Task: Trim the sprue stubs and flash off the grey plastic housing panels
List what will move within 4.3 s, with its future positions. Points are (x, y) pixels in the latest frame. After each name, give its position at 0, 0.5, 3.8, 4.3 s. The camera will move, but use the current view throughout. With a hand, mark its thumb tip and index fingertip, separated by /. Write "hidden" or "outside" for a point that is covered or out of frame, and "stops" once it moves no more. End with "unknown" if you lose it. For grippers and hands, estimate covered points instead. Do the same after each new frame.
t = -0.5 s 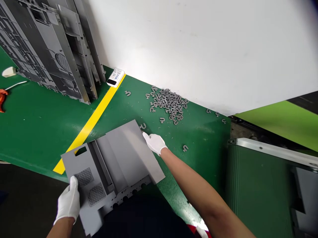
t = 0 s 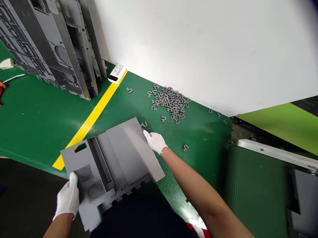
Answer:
grey plastic housing panel: (112, 168) (112, 168) (156, 170) (153, 219)
black-handled side cutters: (145, 131) (145, 130) (192, 149) (192, 149)
metal utility knife: hidden (189, 201) (206, 192) outside
right hand: (145, 131)/(148, 142) (144, 130)/(147, 140) (202, 183)/(195, 181) outside

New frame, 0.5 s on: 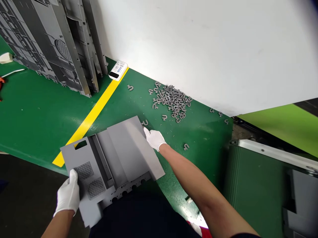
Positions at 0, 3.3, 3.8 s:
grey plastic housing panel: (112, 165) (158, 169) (154, 217)
black-handled side cutters: (146, 128) (193, 148) (193, 148)
metal utility knife: (189, 200) (205, 191) outside
left hand: (77, 171)/(80, 178) (188, 99)/(174, 113) (196, 100)/(181, 120)
right hand: (145, 129)/(147, 138) (202, 182)/(194, 180) outside

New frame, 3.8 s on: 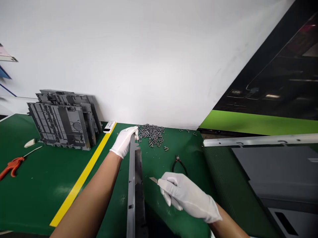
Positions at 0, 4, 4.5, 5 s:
grey plastic housing panel: (135, 192) (139, 201) (139, 201) (137, 200)

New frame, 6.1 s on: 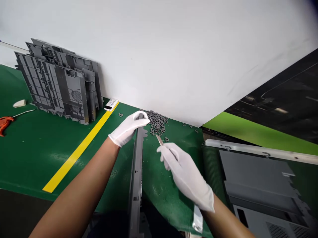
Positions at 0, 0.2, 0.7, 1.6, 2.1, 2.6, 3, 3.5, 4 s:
grey plastic housing panel: (137, 180) (136, 178) (136, 179) (137, 180) (137, 180) (137, 180) (137, 180) (137, 181) (135, 174)
metal utility knife: (161, 142) (153, 126) (147, 125) (145, 127) stops
left hand: (150, 120)/(147, 121) (145, 115)/(146, 121) (143, 109)/(147, 120) (144, 110)/(146, 120) stops
right hand: (163, 148)/(161, 159) (156, 129)/(159, 141) (146, 122)/(155, 134) (147, 125)/(157, 134) (148, 127)/(158, 135) stops

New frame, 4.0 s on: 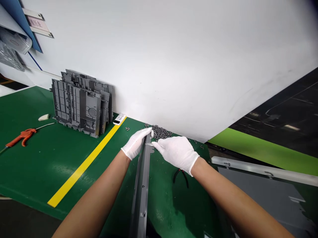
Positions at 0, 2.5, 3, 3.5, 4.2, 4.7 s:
grey plastic housing panel: (142, 188) hidden (130, 183) (138, 187) (141, 189) (140, 192)
metal utility knife: (151, 144) hidden hidden (177, 186) (151, 140) (150, 140)
left hand: (153, 128)/(153, 137) (130, 176)/(125, 168) (117, 122)/(123, 128) (149, 130)/(145, 143) (153, 130)/(150, 138) (153, 131)/(151, 138)

